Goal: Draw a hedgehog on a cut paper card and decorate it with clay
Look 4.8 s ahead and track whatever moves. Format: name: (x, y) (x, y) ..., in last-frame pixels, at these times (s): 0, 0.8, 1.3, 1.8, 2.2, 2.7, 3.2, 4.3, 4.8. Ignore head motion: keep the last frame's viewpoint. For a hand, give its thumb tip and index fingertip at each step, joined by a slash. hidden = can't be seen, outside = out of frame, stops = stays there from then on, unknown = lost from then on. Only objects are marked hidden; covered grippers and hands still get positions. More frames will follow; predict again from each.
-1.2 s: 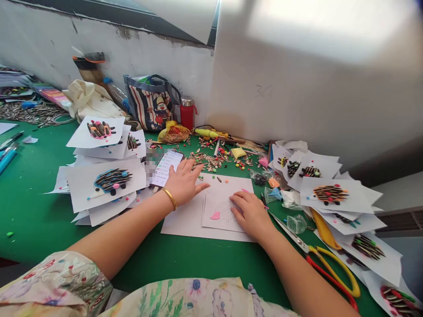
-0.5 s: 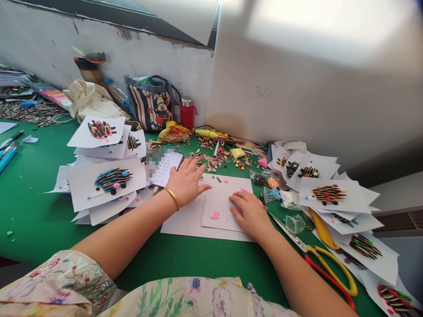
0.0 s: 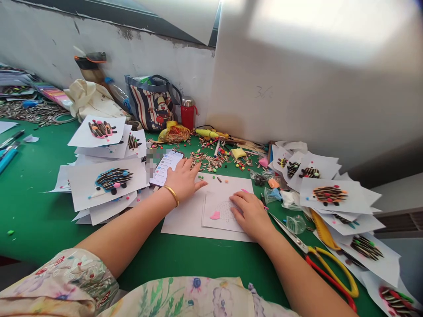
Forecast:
left hand: (206, 181)/(200, 164) (206, 175)/(201, 159) (207, 175)/(201, 159) (211, 192)/(207, 172) (199, 190)/(194, 171) (181, 162)/(177, 152) (186, 162)/(177, 147) (186, 163)/(175, 147) (189, 161)/(178, 145)

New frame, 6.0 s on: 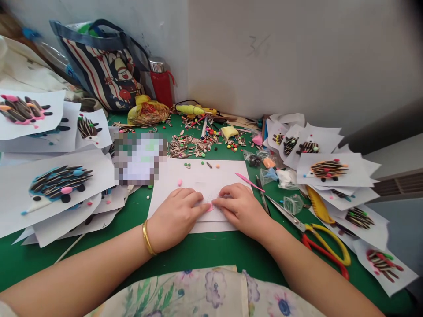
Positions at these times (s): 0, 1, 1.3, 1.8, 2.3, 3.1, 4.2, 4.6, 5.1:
left hand: (198, 212)/(211, 207) (199, 210)/(208, 207) (198, 211)/(210, 206) (199, 211)/(208, 208) (198, 211)/(210, 206) (192, 201)/(187, 191) (185, 194)/(181, 173) stops
right hand: (223, 205)/(213, 203) (221, 209)/(209, 204) (222, 208)/(209, 202) (224, 214)/(211, 213) (226, 211)/(210, 204) (224, 200)/(225, 203) stops

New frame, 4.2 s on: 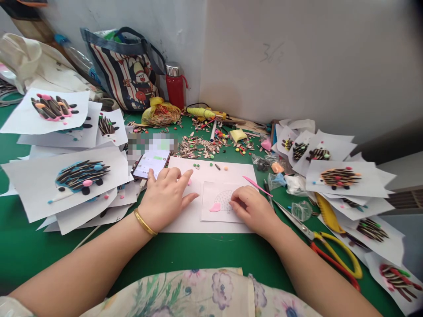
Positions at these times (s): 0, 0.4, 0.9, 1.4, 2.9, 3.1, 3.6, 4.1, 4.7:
right hand: (233, 202)/(233, 204) (233, 202)/(234, 204) (233, 202)/(233, 204) (232, 202)/(233, 204) (232, 201)/(233, 204) (232, 201)/(233, 204) (231, 203)/(230, 205) (230, 203)/(223, 198) (230, 202)/(223, 195)

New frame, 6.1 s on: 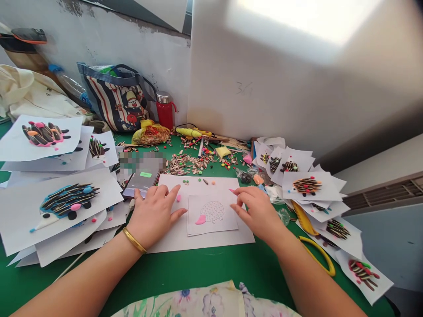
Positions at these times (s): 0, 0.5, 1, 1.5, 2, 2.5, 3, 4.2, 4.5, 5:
small lump of black clay: hidden hidden hidden hidden (236, 194) (233, 198) hidden (213, 214) (214, 222) (216, 223)
left hand: (182, 208)/(178, 187) (181, 207)/(178, 187) (181, 208)/(178, 187) (182, 209)/(178, 188) (183, 209)/(179, 187) (182, 207)/(178, 186) (181, 203)/(176, 184) (214, 212)/(209, 220) (212, 220)/(208, 227) (213, 226)/(213, 223)
right hand: (234, 204)/(238, 208) (245, 176)/(243, 173) (247, 170)/(246, 167) (247, 181)/(244, 180) (235, 196)/(236, 196) (233, 200)/(229, 198) (244, 191)/(238, 188) (211, 215)/(209, 217) (214, 223)/(211, 224) (218, 225)/(216, 226)

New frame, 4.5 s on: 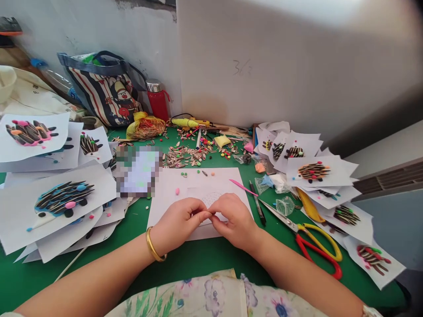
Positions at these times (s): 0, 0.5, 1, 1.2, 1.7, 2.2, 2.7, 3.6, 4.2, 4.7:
small lump of black clay: (212, 214) (214, 214) (212, 217) (214, 209) (214, 208) (215, 219) hidden hidden (218, 206) hidden
left hand: (209, 212)/(206, 218) (210, 218)/(210, 215) (210, 219)/(215, 209) (194, 196)/(186, 175) (182, 185)/(175, 166) (210, 223)/(219, 219) (214, 232)/(215, 226) (211, 225)/(212, 223) (205, 209)/(204, 208) (203, 206)/(207, 204)
right hand: (212, 215)/(208, 216) (216, 217)/(213, 218) (216, 219)/(214, 219) (218, 212)/(218, 213) (218, 211)/(217, 211) (211, 222)/(213, 222) (210, 230)/(210, 227) (214, 227)/(213, 225) (218, 208)/(215, 205) (244, 179)/(241, 179)

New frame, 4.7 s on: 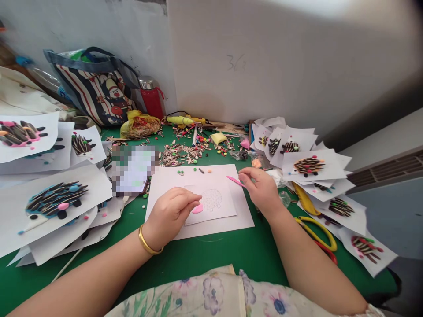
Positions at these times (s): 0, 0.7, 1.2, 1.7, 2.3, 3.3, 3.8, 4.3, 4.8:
left hand: (199, 203)/(203, 201) (195, 197)/(193, 199) (194, 196)/(191, 199) (195, 201)/(197, 200) (197, 202)/(197, 202) (199, 202)/(199, 204) (194, 200)/(199, 200) (193, 203)/(200, 205) (193, 204)/(200, 206)
right hand: (240, 175)/(237, 175) (247, 175)/(242, 172) (213, 220)/(206, 195) stops

